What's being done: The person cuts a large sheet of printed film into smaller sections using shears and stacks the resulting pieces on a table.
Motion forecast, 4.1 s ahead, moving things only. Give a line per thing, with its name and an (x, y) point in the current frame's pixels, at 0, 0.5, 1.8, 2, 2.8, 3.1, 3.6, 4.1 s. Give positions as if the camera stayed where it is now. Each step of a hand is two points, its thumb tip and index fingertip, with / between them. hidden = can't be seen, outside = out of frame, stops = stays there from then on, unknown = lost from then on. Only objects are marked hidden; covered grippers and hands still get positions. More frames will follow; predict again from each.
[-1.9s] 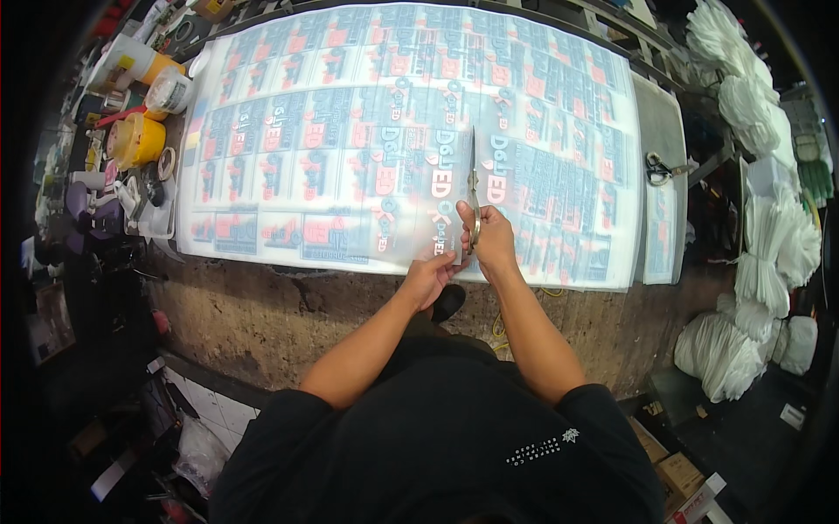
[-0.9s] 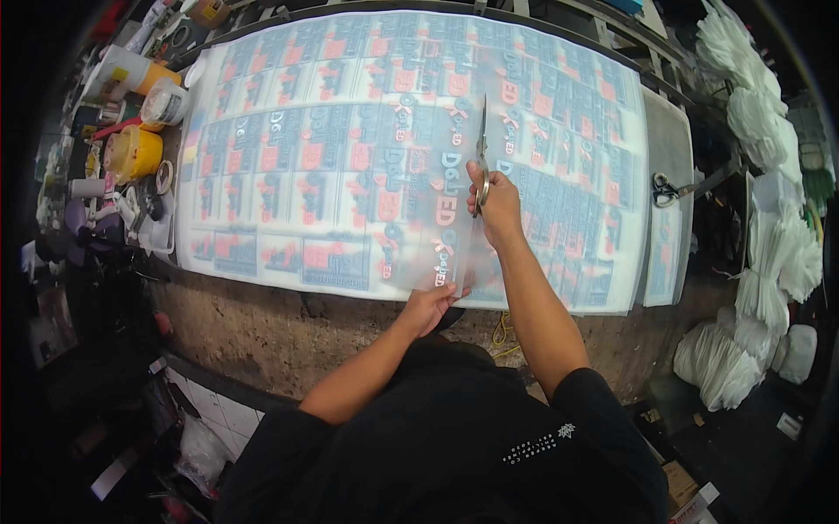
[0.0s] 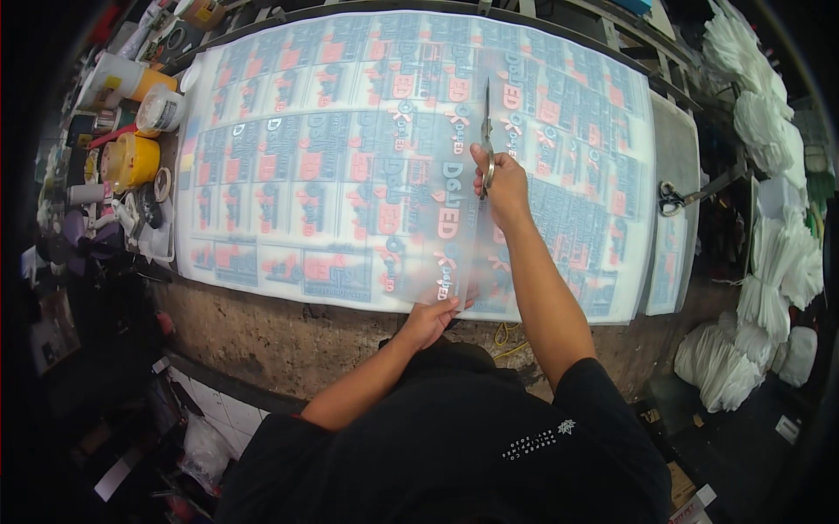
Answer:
silver metal shears: (486, 141) (489, 123) (516, 123) (522, 240) (508, 341) (471, 347) (453, 361) (422, 355)
narrow printed film strips: (442, 196) (441, 196) (439, 187) (456, 208) (454, 193) (455, 200) (435, 221) (426, 214)
left hand: (454, 295)/(462, 275) (455, 297)/(461, 275) (454, 288)/(459, 276) (446, 279)/(446, 271) (404, 243)/(411, 240) (389, 240)/(394, 239) (409, 250)/(403, 259) (411, 264)/(409, 264)
right hand: (472, 144)/(481, 165) (476, 124)/(484, 147) (498, 134)/(508, 153) (503, 251)/(512, 262) (489, 361)/(498, 362) (452, 376)/(467, 368) (447, 381)/(440, 380) (428, 376)/(418, 387)

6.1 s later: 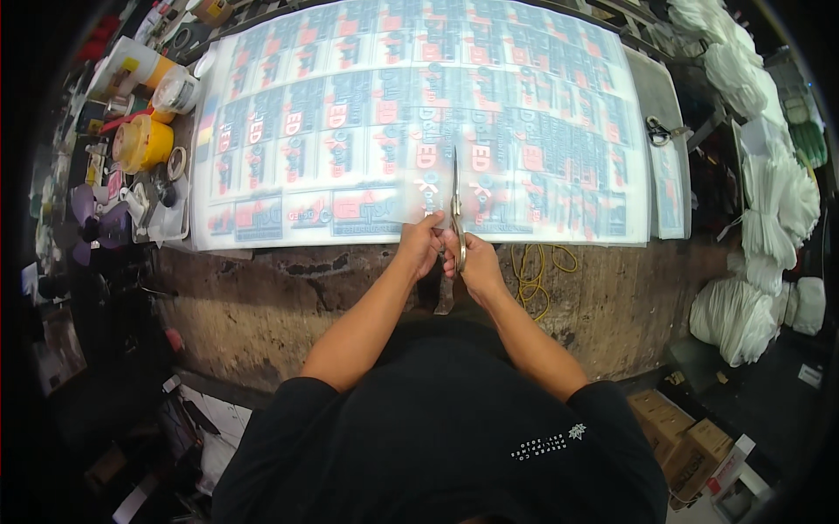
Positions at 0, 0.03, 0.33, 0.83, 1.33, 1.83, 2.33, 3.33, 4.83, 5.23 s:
silver metal shears: (456, 217) (456, 215) (455, 206) (455, 192) (457, 178) (457, 168) (456, 150) (456, 86) (456, 54) (481, 54)
narrow printed film strips: (448, 147) (448, 147) (448, 147) (447, 145) (447, 145) (443, 145) (439, 143) (432, 138) (429, 143) (434, 135)
left hand: (437, 209)/(451, 217) (439, 210)/(451, 219) (441, 211)/(449, 225) (441, 212)/(446, 218) (443, 215)/(446, 210) (443, 214)/(447, 205) (443, 216)/(441, 199) (442, 226)/(439, 210) (439, 229)/(438, 215) (445, 217)/(441, 210)
right hand: (446, 230)/(445, 248) (446, 228)/(445, 245) (444, 219)/(443, 236) (443, 204)/(443, 225) (442, 190)/(446, 212) (444, 179)/(449, 204) (443, 159)/(447, 185) (444, 91)/(450, 115) (442, 53)/(446, 73) (469, 61)/(472, 82)

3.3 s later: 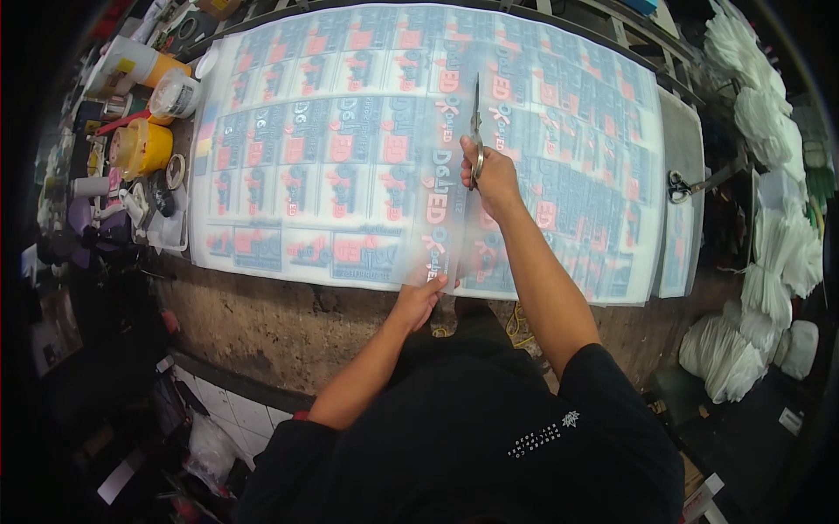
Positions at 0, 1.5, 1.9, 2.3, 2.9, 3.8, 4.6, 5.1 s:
silver metal shears: (476, 131) (480, 88) (508, 94) (558, 238) (601, 243) (599, 222) (653, 242) (659, 244)
narrow printed film strips: (443, 177) (440, 181) (446, 177) (488, 183) (508, 196) (565, 187) (589, 200) (602, 208)
left hand: (444, 274)/(443, 253) (441, 277)/(442, 258) (447, 268)/(444, 256) (485, 257)/(478, 252) (458, 242)/(428, 223) (537, 268)/(532, 223) unknown
right hand: (462, 135)/(465, 161) (464, 85)/(466, 108) (493, 102)/(493, 124) (537, 256)/(534, 268) (587, 269)/(589, 266) (603, 243)/(599, 239) (633, 271)/(643, 262) (644, 269)/(650, 261)

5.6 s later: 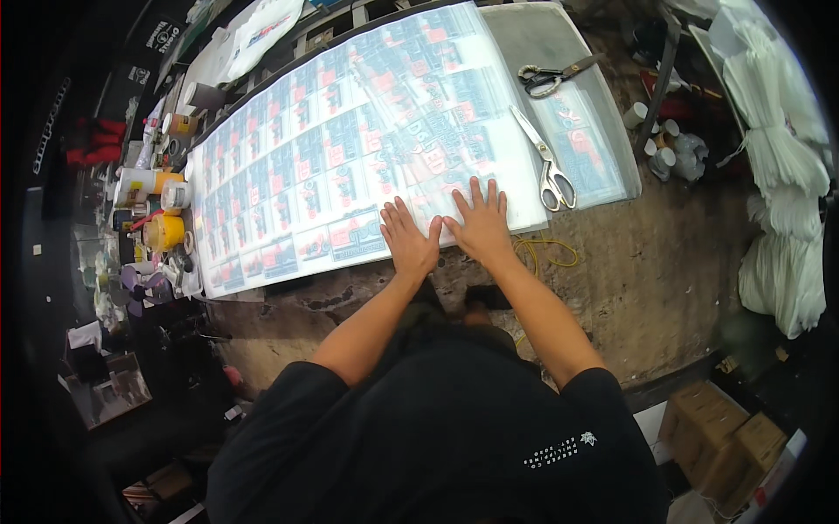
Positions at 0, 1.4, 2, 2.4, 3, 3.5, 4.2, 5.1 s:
narrow printed film strips: (426, 144) (401, 137) (349, 91) (383, 122) (427, 127) (440, 143) (437, 174) outside
left hand: (439, 218)/(395, 199) (443, 222)/(416, 191) (456, 183)/(458, 161) (440, 206)/(438, 197) (462, 228)/(431, 201) (461, 218)/(455, 208) (399, 196)/(433, 186) outside
right hand: (452, 214)/(464, 183) (449, 212)/(468, 186) (480, 197)/(496, 184) (466, 203)/(492, 201) (474, 220)/(485, 211) (485, 215)/(500, 201) (453, 244)/(446, 220) (590, 44)/(590, 30)

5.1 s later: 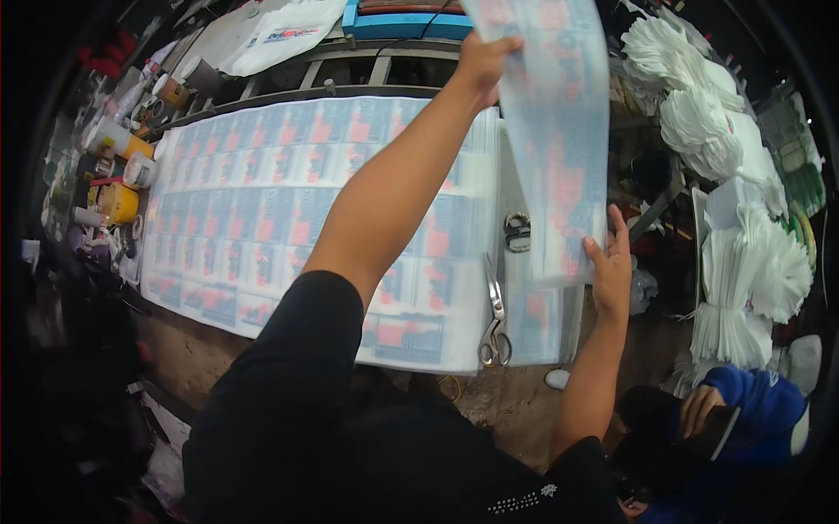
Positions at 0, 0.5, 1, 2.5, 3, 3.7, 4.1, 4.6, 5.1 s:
silver metal shears: (497, 312) (497, 312) (497, 312) hidden (384, 312) (152, 259) (140, 274) (127, 304) (121, 332)
large printed film sheet: (308, 223) (308, 223) (308, 223) (269, 220) (241, 225) (185, 231) (208, 228) (226, 228) (245, 227)
left hand: (522, 36)/(522, 25) (428, 162)/(412, 145) (237, 329)/(221, 323) (160, 285)/(156, 285) (159, 280)/(156, 280) (144, 287)/(142, 285) (137, 281)/(137, 281) (137, 286)/(135, 273) (135, 289)/(138, 277)
right hand: (589, 234)/(597, 212) (555, 171)/(564, 165) (550, 185)/(570, 185) (491, 348)/(503, 356) (403, 325)/(414, 329) (176, 280)/(182, 284) (161, 291)/(167, 300) (150, 320)/(154, 324) (131, 338)/(137, 353)

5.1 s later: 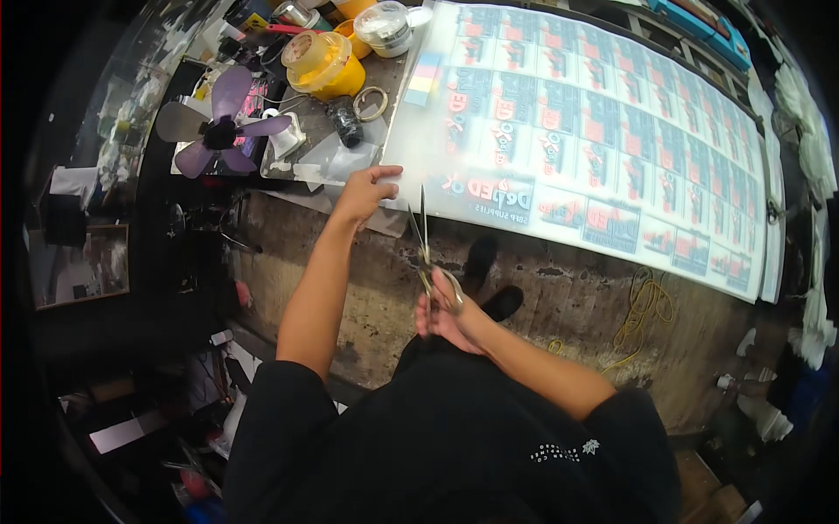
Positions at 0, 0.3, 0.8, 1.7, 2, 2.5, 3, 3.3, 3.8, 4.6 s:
silver metal shears: (426, 258) (399, 227) (404, 182) (436, 65) (441, 32) (445, 33) (636, 242) (656, 309) (684, 334) (698, 325)
large printed film sheet: (583, 144) (591, 146) (593, 140) (606, 157) (606, 157) (606, 157) (606, 157) (609, 153) (609, 151) (620, 160)
thin film offcut with color bars: hidden hidden hidden (406, 106) (401, 98) (405, 201) hidden hidden hidden hidden
left hand: (396, 188)/(399, 169) (400, 186)/(400, 169) (395, 195)/(398, 181) (383, 202)/(387, 184) (373, 206)/(377, 187) (317, 299)/(318, 295) (434, 205)/(407, 173) (436, 192)/(397, 171) (405, 165)/(392, 169) (397, 136)/(385, 134)
right hand: (436, 269)/(424, 299) (388, 238)/(385, 267) (395, 188)/(393, 214) (430, 61)/(431, 83) (434, 27)/(437, 47) (431, 44)/(438, 60) (608, 242)/(600, 254) (638, 307)/(627, 315) (668, 331)/(658, 335) (692, 304)/(683, 309)

